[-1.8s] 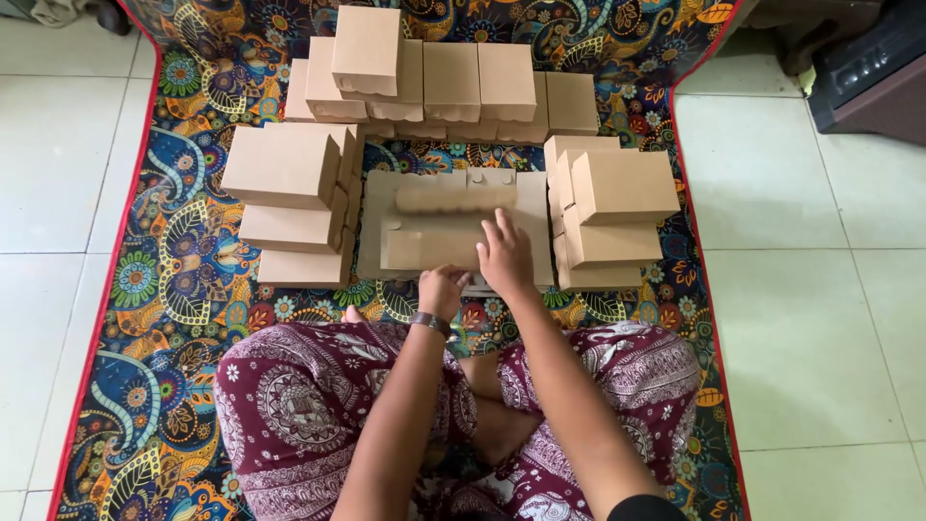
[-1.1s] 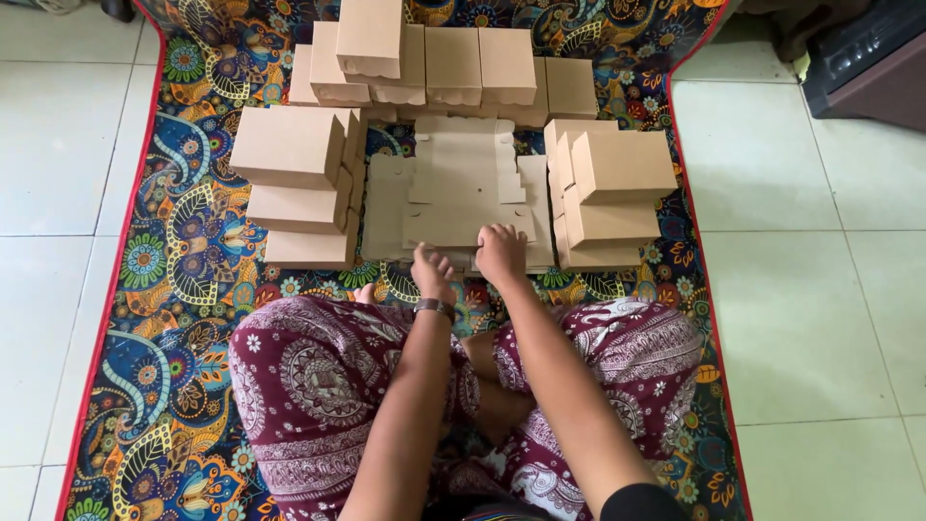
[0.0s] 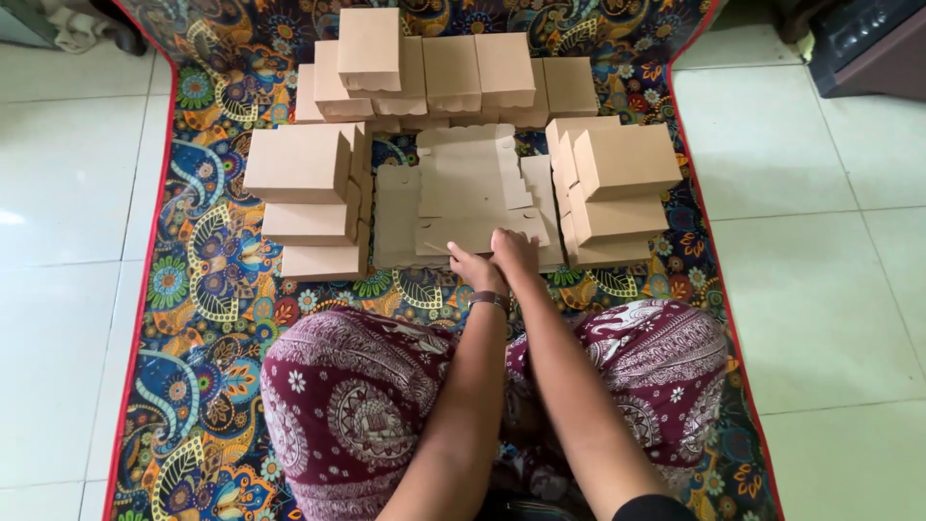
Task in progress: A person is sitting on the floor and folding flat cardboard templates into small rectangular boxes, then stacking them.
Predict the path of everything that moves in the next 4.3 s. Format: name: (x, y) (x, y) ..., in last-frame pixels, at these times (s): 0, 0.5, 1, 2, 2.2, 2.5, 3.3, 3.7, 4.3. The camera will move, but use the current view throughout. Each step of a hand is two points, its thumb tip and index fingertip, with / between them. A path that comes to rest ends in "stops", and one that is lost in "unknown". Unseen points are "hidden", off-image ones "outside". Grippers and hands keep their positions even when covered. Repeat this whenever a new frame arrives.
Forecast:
left hand: (450, 233)/(456, 248) (447, 241)/(441, 257) (426, 238)/(421, 248) (439, 245)/(444, 246) (442, 245)/(445, 245) (447, 242)/(446, 245) (465, 236)/(455, 249) (457, 242)/(452, 249) (438, 246)/(436, 241)
right hand: (496, 254)/(498, 248) (500, 254)/(496, 253) (493, 269)/(493, 258) (459, 245)/(458, 242) (461, 244)/(460, 242) (461, 241)/(462, 240) (464, 243)/(458, 237) (463, 243)/(454, 236) (493, 222)/(500, 214)

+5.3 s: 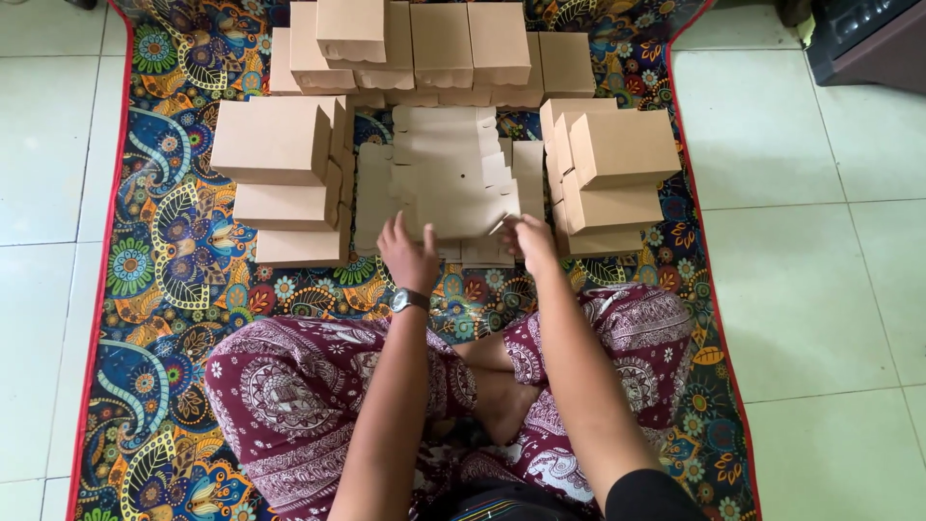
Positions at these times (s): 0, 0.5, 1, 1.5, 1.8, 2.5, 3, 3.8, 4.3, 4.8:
brown cardboard box template: (453, 177) (434, 178) (435, 178) (444, 180) (448, 174) (459, 193) (479, 199) (479, 206) (479, 204) (465, 202)
left hand: (429, 227)/(403, 212) (461, 238)/(457, 236) (456, 245)/(462, 229) (463, 246)/(467, 219) (404, 218)/(370, 201) (438, 243)/(435, 187) (458, 224)/(447, 226) (442, 225)/(441, 227) (444, 224)/(441, 228) (449, 221)/(434, 235)
right hand: (507, 221)/(505, 219) (469, 234)/(469, 246) (462, 237)/(471, 256) (466, 242)/(476, 236) (488, 228)/(492, 218) (486, 214)/(507, 199) (472, 200)/(472, 194) (454, 223)/(454, 222) (452, 219)/(449, 221) (449, 232)/(445, 227)

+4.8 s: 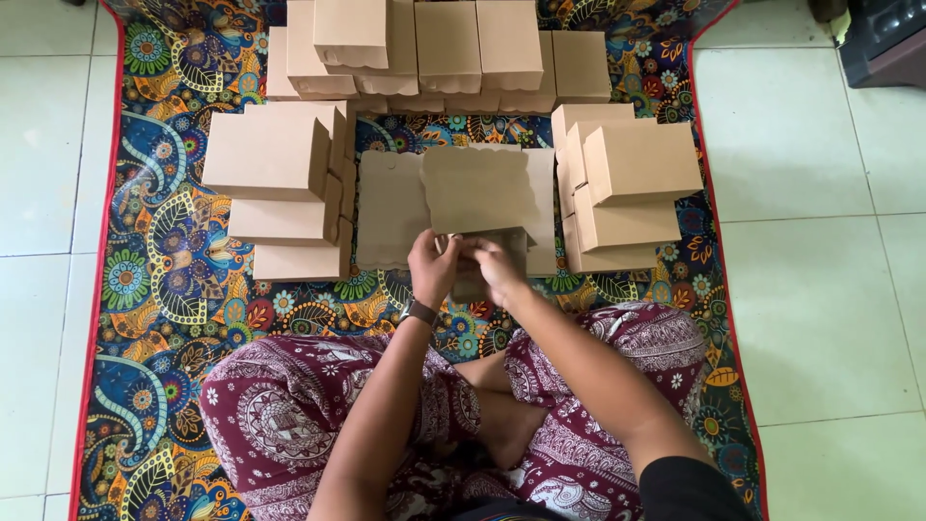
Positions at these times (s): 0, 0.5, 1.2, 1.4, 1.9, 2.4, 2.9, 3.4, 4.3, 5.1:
brown cardboard box template: (477, 217) (448, 203) (449, 224) (438, 228) (432, 230) (444, 219) (450, 217) (450, 218) (458, 217) (478, 233)
left hand: (460, 238)/(445, 252) (411, 219)/(411, 217) (485, 243)/(469, 252) (467, 239)/(465, 235) (446, 227)/(444, 218) (482, 245)/(484, 231) (480, 239)/(486, 234) (481, 247)/(485, 238) (483, 257)/(491, 240) (426, 221)/(423, 207)
right hand: (460, 247)/(455, 242) (515, 211)/(549, 183) (468, 247)/(497, 222) (463, 260)/(493, 231) (479, 250)/(480, 247) (498, 245)/(501, 247) (497, 246)/(500, 255) (499, 245)/(502, 255) (486, 250)/(494, 244) (511, 229)/(546, 195)

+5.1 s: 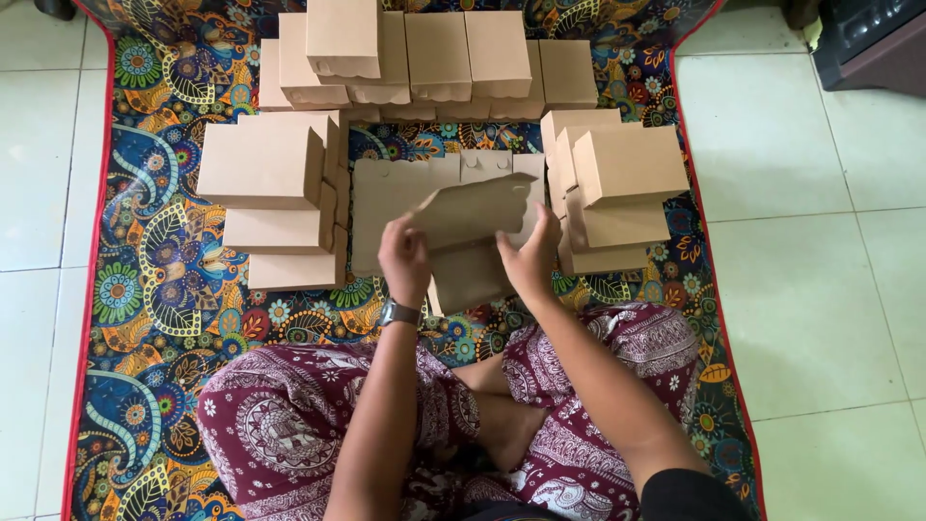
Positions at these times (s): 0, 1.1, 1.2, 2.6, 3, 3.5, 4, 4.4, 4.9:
brown cardboard box template: (469, 239) (490, 236) (489, 237) (455, 252) (450, 244) stops
left hand: (417, 228)/(414, 214) (467, 240)/(468, 237) (468, 240)/(468, 238) (395, 233)/(389, 205) (465, 240)/(461, 238) (459, 241)/(456, 239) (472, 246)/(475, 240) (468, 243)/(472, 232) (482, 260)/(482, 232)
right hand: (501, 234)/(534, 200) (476, 241)/(480, 242) (476, 241)/(480, 243) (510, 229)/(506, 226) (491, 235)/(486, 233) (484, 235)/(481, 236) (481, 241)/(483, 242) (490, 236)/(480, 231) (473, 246)/(487, 224)

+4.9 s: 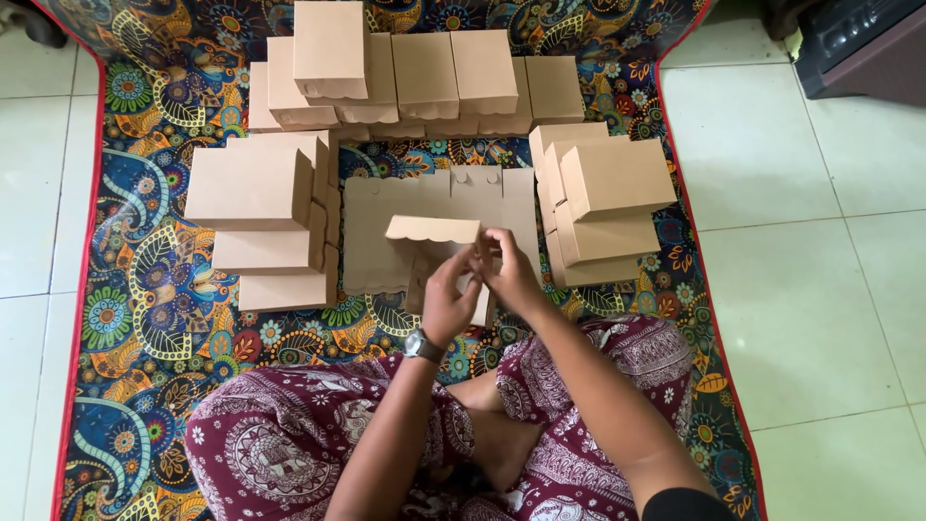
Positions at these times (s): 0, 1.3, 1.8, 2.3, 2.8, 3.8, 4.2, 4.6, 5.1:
brown cardboard box template: (440, 258) (442, 272) (447, 241) (442, 247) (439, 254) (434, 250) (429, 256) (418, 229) (487, 140)
left hand: (475, 275)/(474, 247) (386, 279)/(396, 250) (410, 275)/(401, 250) (407, 273)/(393, 230) (420, 257)/(413, 239) (455, 281)/(419, 230) (430, 261)/(394, 220) (431, 251)/(375, 233) (440, 228)/(427, 208)
right hand: (466, 260)/(480, 239) (485, 256)/(491, 251) (471, 256)/(499, 226) (470, 263)/(482, 235) (467, 271)/(474, 242) (453, 274)/(467, 248) (430, 308)/(458, 256) (430, 300)/(432, 269) (522, 127)/(535, 111)

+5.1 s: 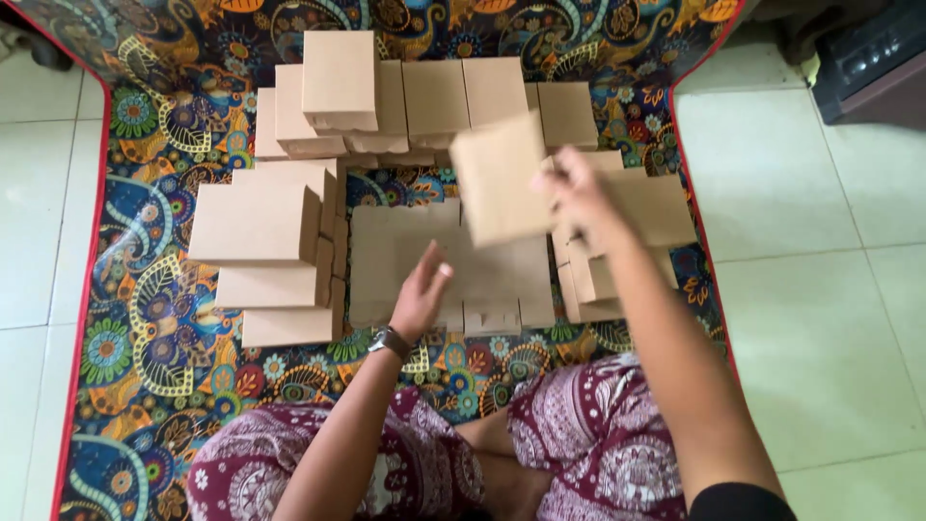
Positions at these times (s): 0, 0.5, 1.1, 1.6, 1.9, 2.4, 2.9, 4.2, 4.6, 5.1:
brown cardboard box template: (502, 179) (569, 110) (563, 117) (563, 121) (560, 117) (556, 115) (553, 107) (582, 123) stops
flat cardboard box template: (451, 265) (451, 265) (451, 265) (451, 265) (451, 265) (451, 265) (451, 265) (453, 268) (459, 254) (486, 277)
left hand: (449, 268)/(435, 243) (442, 279)/(434, 259) (442, 277)/(433, 261) (443, 274)/(434, 259) (443, 276)/(434, 260) (443, 275)/(434, 260) (454, 302)/(452, 276) (461, 334)/(471, 315) (494, 361)/(495, 319) (457, 306)/(466, 299)
right hand: (541, 169)/(554, 148) (592, 97)/(603, 92) (584, 112)/(597, 99) (585, 114)/(599, 101) (581, 112)/(598, 103) (570, 110)/(585, 102) (551, 124)/(576, 94) (510, 305)/(509, 308) (550, 259)/(552, 263) (460, 333)/(464, 317)

